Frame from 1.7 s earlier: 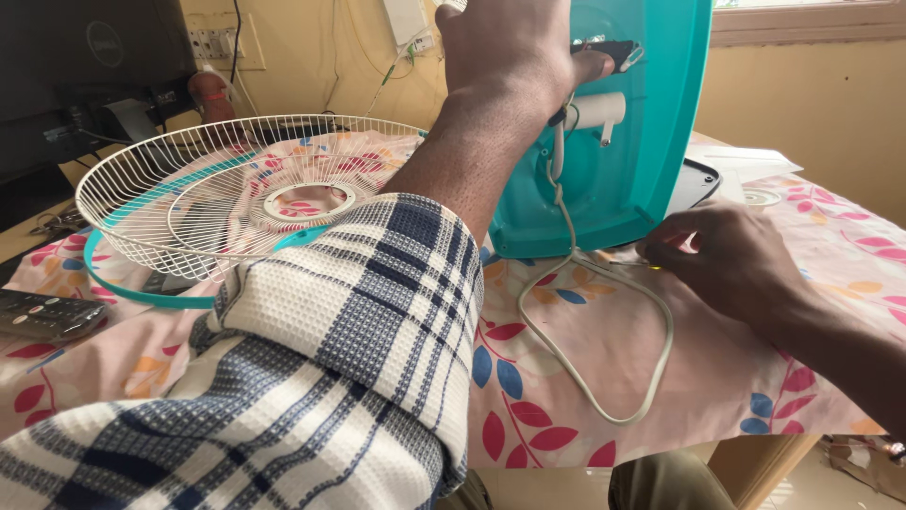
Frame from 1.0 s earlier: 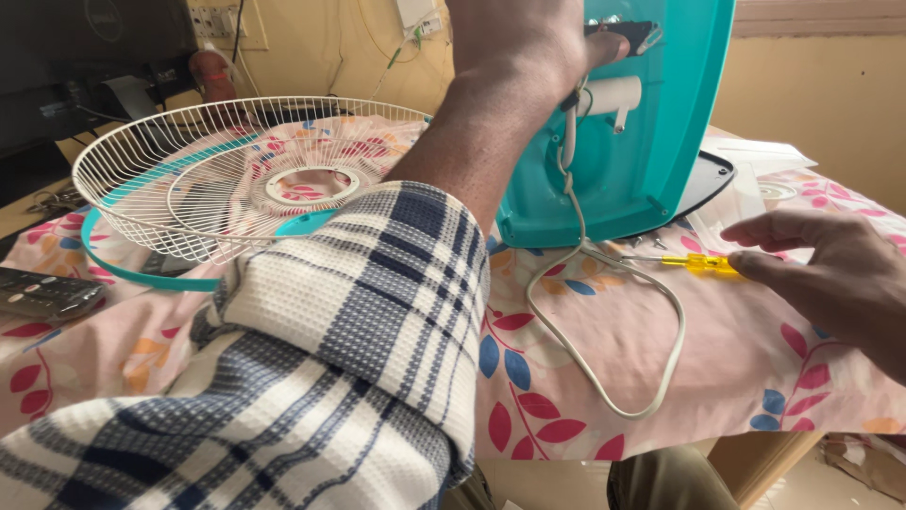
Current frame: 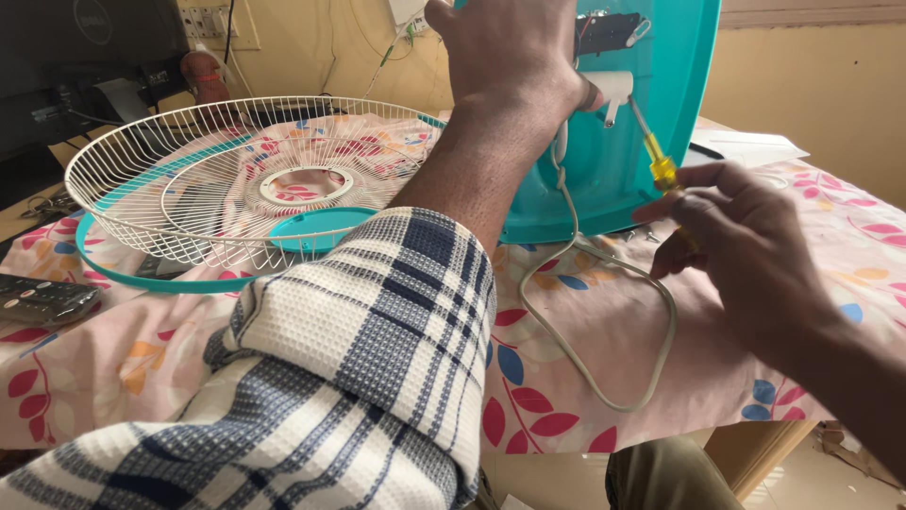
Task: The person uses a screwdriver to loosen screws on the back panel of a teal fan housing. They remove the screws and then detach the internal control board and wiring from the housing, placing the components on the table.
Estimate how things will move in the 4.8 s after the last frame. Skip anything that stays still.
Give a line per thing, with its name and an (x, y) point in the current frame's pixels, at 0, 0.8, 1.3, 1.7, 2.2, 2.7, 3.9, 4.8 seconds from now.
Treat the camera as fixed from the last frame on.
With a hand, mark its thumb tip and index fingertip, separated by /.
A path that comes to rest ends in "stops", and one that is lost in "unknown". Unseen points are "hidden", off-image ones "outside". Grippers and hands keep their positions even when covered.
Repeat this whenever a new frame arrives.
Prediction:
yellow-handled screwdriver: (661, 167) (666, 170) (660, 172) (659, 174) (653, 162) (655, 161) (655, 163) (658, 197)
left hand: (596, 103)/(556, 21) (600, 102)/(564, 28) (599, 105)/(560, 38) (586, 97)/(557, 29) (570, 96)/(553, 23) (577, 102)/outside (606, 87)/(500, 69) (590, 92)/(471, 67)
right hand: (682, 197)/(666, 186) (692, 177)/(661, 165) (680, 183)/(651, 174) (667, 182)/(649, 171) (661, 171)/(647, 166) (654, 179)/(648, 139) (658, 161)/(630, 165) (666, 185)/(627, 187)

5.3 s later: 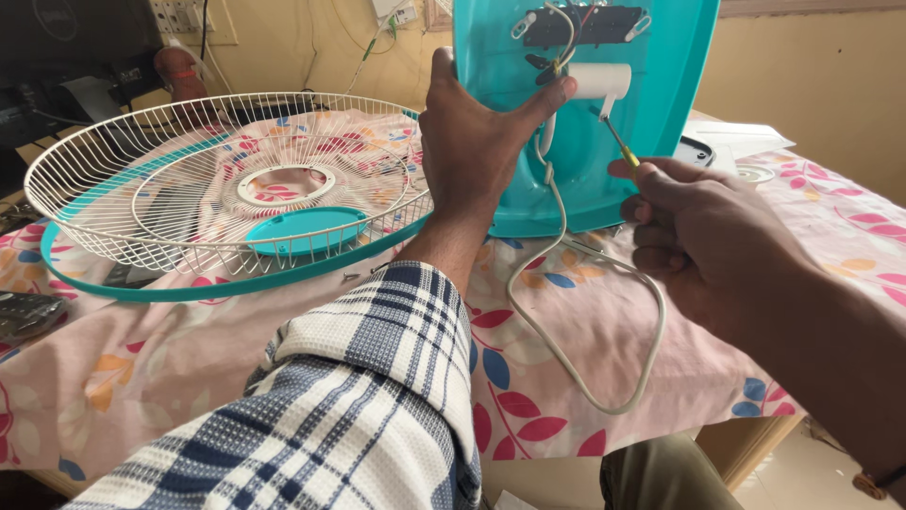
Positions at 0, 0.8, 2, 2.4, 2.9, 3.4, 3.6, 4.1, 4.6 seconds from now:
yellow-handled screwdriver: (634, 166) (641, 163) (646, 185) (637, 168) (651, 167) (646, 188) (639, 190) (645, 170) (654, 168)
right hand: (653, 171)/(618, 177) (647, 162)/(624, 176) (644, 161)/(608, 190) (646, 152)/(619, 183) (639, 178)/(639, 146) (649, 172)/(615, 190) (658, 177)/(620, 192) (645, 174)/(630, 173) (643, 185)/(644, 150)

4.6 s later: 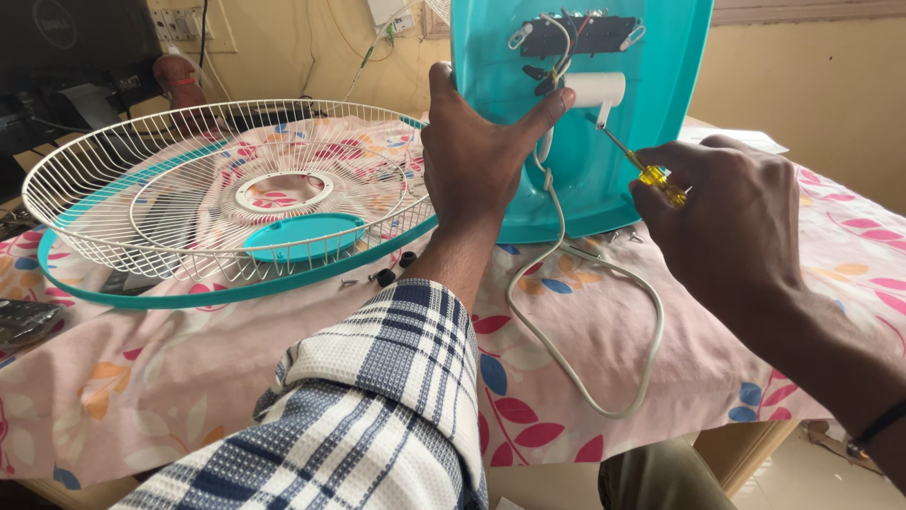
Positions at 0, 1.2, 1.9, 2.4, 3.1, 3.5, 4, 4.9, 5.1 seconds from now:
yellow-handled screwdriver: (650, 174) (641, 163) (632, 200) (642, 182) (661, 172) (654, 174) (646, 171) (645, 173) (658, 179)
left hand: (569, 95)/(487, 83) (572, 99)/(487, 90) (572, 100)/(485, 91) (582, 100)/(442, 71) (584, 95)/(462, 93) (582, 96)/(462, 95) (578, 95)/(465, 101) stops
right hand: (639, 191)/(640, 157) (640, 179)/(632, 183) (633, 192)/(607, 204) (653, 180)/(619, 192) (648, 188)/(642, 148) (663, 170)/(647, 190) (640, 187)/(642, 175) (643, 184)/(642, 176) (667, 157)/(656, 175)

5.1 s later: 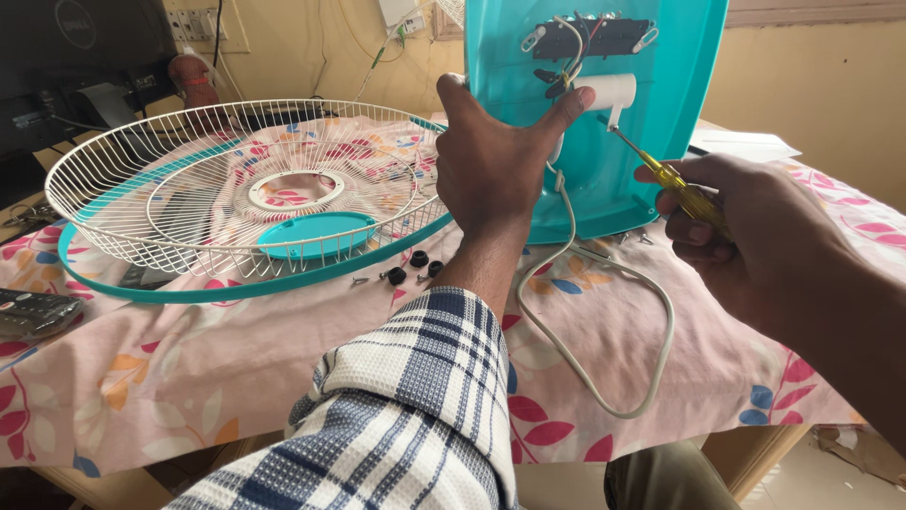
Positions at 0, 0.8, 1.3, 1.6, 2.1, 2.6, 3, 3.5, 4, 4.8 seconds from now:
yellow-handled screwdriver: (670, 180) (655, 184) (650, 185) (651, 195) (679, 221) (675, 257) stops
right hand: (679, 158)/(667, 176) (648, 200)/(648, 179) (645, 205)/(644, 183) (647, 211)/(641, 196) (680, 240)/(681, 219) (666, 245)/(669, 220) (650, 152)/(636, 159) (624, 134)/(617, 145) (621, 128)/(610, 141) (627, 120)/(607, 140)

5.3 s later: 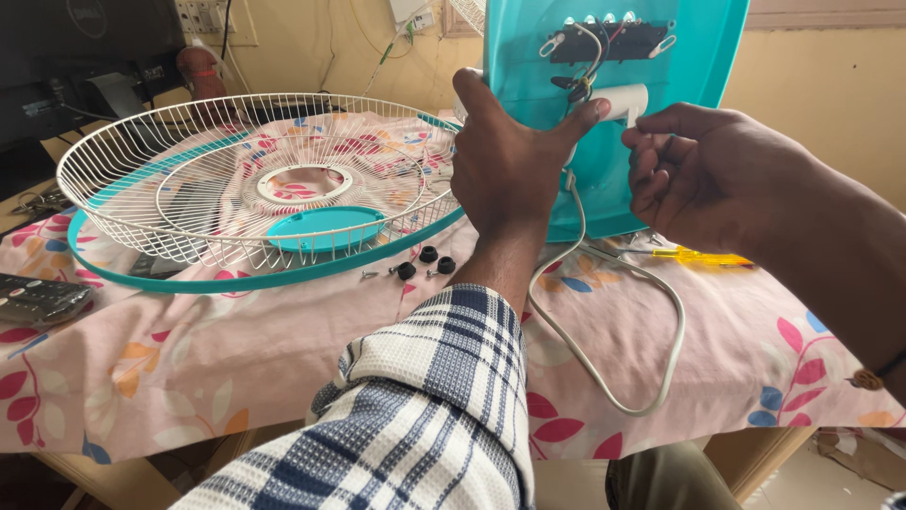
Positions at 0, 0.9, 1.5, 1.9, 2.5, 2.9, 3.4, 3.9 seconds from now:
small metal screw: (630, 130) (686, 218) (683, 236) (685, 236) (685, 236) (685, 236) hidden hidden
left hand: (609, 107)/(494, 100) (600, 110)/(485, 95) (596, 111)/(484, 96) (597, 116)/(484, 95) (600, 114)/(470, 89) (597, 128)/(484, 93) (592, 138)/(490, 96) (592, 136)/(488, 95)
right hand: (645, 125)/(643, 142) (697, 226)/(700, 219) (695, 239)/(699, 232) (719, 210)/(719, 201) (644, 107)/(662, 62) (621, 131)/(655, 9) (651, 57)/(639, 31) (662, 40)/(642, 17)

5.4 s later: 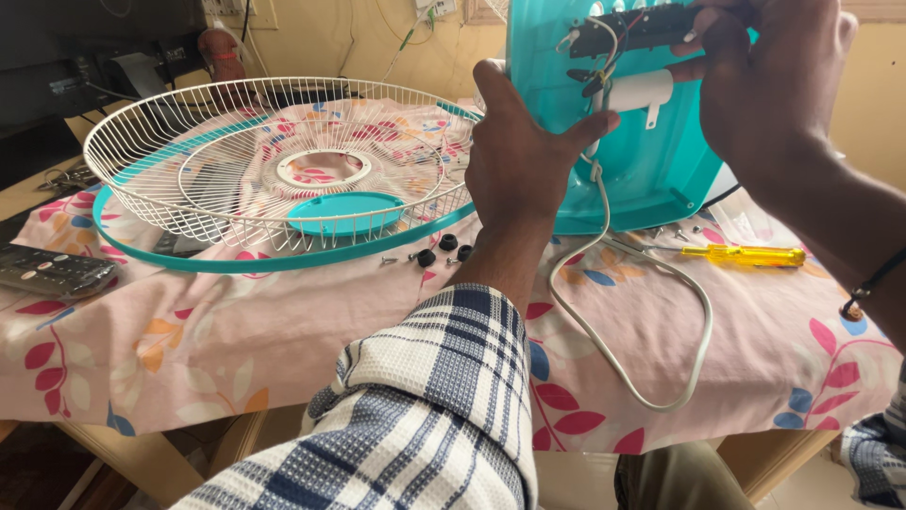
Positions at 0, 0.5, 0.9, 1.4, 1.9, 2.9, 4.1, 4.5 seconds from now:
black switch board with wires: (630, 28) (629, 40) (638, 29) (647, 43) (646, 82) (670, 184) (670, 218) (662, 229)
white cylindrical capacitor: (640, 91) (641, 93) (645, 91) (645, 97) (644, 117) (629, 228) (598, 257) (595, 255)
left hand: (619, 119)/(513, 89) (620, 123)/(509, 78) (635, 104)/(522, 15) (577, 47)/(563, 55) (572, 92)/(562, 98) (593, 170)/(582, 187) (594, 177)/(573, 199) (560, 185)/(546, 202)
right hand: (729, 18)/(702, 12) (710, 35)/(702, 36) (717, 17)/(702, 21) (719, 35)/(711, 30) (708, 76)/(702, 67) (679, 238)/(677, 236) (631, 256)/(671, 191) (631, 271)/(660, 173)

